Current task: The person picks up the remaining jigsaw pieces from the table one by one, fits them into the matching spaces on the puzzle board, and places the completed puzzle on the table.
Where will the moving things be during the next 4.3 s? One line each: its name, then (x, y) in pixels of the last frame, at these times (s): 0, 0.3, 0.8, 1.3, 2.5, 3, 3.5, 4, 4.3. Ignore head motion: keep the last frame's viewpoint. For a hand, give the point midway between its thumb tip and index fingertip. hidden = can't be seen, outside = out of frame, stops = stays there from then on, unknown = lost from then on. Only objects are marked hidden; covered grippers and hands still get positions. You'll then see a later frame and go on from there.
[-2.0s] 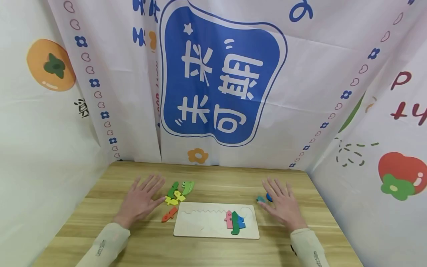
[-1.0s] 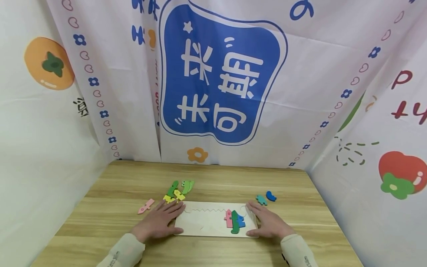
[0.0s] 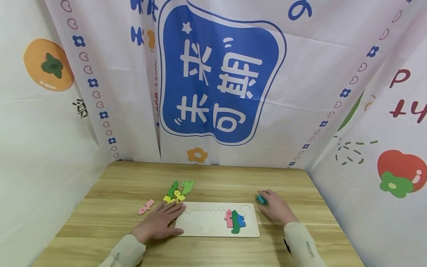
teal puzzle piece: (261, 200) (262, 200) (262, 200) (259, 195) (257, 193) (256, 195) (255, 195) (252, 197) (251, 200)
right hand: (252, 198) (252, 198) (252, 200) (251, 194) (249, 189) (249, 192) (249, 190) (245, 193) (244, 198)

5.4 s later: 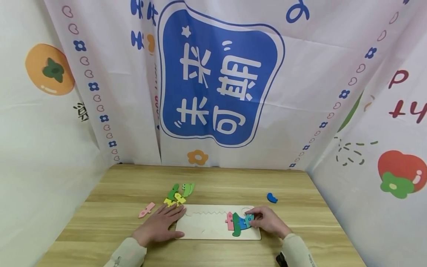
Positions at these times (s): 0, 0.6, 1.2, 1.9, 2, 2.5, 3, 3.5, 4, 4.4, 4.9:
dark blue curved tail puzzle piece: (272, 198) (272, 198) (272, 198) (272, 199) (271, 199) (271, 199) (263, 195) (257, 198) (251, 206) (248, 209) (248, 211)
right hand: (241, 218) (241, 219) (243, 213) (263, 198) (263, 199) (266, 197) (258, 194) (252, 198) (246, 203) (242, 207) (242, 208)

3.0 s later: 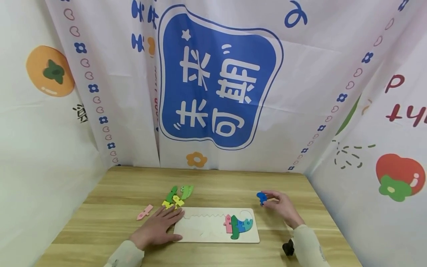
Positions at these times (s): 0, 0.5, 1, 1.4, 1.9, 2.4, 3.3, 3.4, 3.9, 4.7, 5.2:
dark blue curved tail puzzle piece: (262, 197) (256, 200) (249, 208) (247, 211) stops
right hand: (257, 196) (250, 200) (245, 206) (241, 209) (241, 210) (241, 212) (242, 213) (242, 213) (243, 212) (241, 224) unknown

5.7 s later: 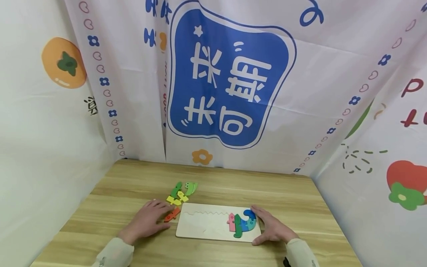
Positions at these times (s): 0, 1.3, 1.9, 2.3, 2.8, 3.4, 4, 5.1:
light pink puzzle piece: hidden (152, 205) (154, 208) (154, 212) (154, 216) (158, 219) (160, 215) (161, 197)
left hand: (168, 215) (151, 206) (152, 207) (153, 208) (153, 215) (153, 219) (155, 217) (159, 192)

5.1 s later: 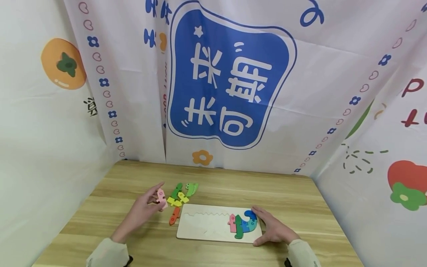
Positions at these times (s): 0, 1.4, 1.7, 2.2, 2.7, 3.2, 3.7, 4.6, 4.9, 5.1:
light pink puzzle piece: (161, 198) (213, 212) (222, 216) (228, 220) stops
left hand: (159, 193) (211, 209) (220, 214) (224, 217) (225, 219) (225, 220) (221, 218) (187, 226) (186, 220) (181, 215)

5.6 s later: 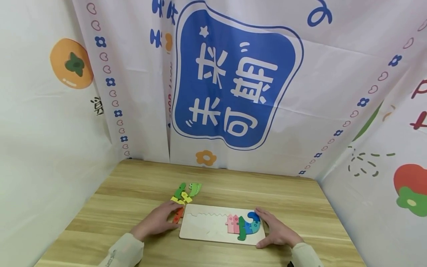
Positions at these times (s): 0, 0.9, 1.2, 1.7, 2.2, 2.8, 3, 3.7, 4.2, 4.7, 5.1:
orange puzzle piece: (179, 215) (176, 208) (176, 206) (177, 204) (181, 203) (187, 206) (193, 209) (223, 220) stops
left hand: (176, 215) (172, 208) (171, 204) (172, 199) (174, 198) (183, 199) (189, 202) (219, 213) (221, 215) (222, 219) (222, 222)

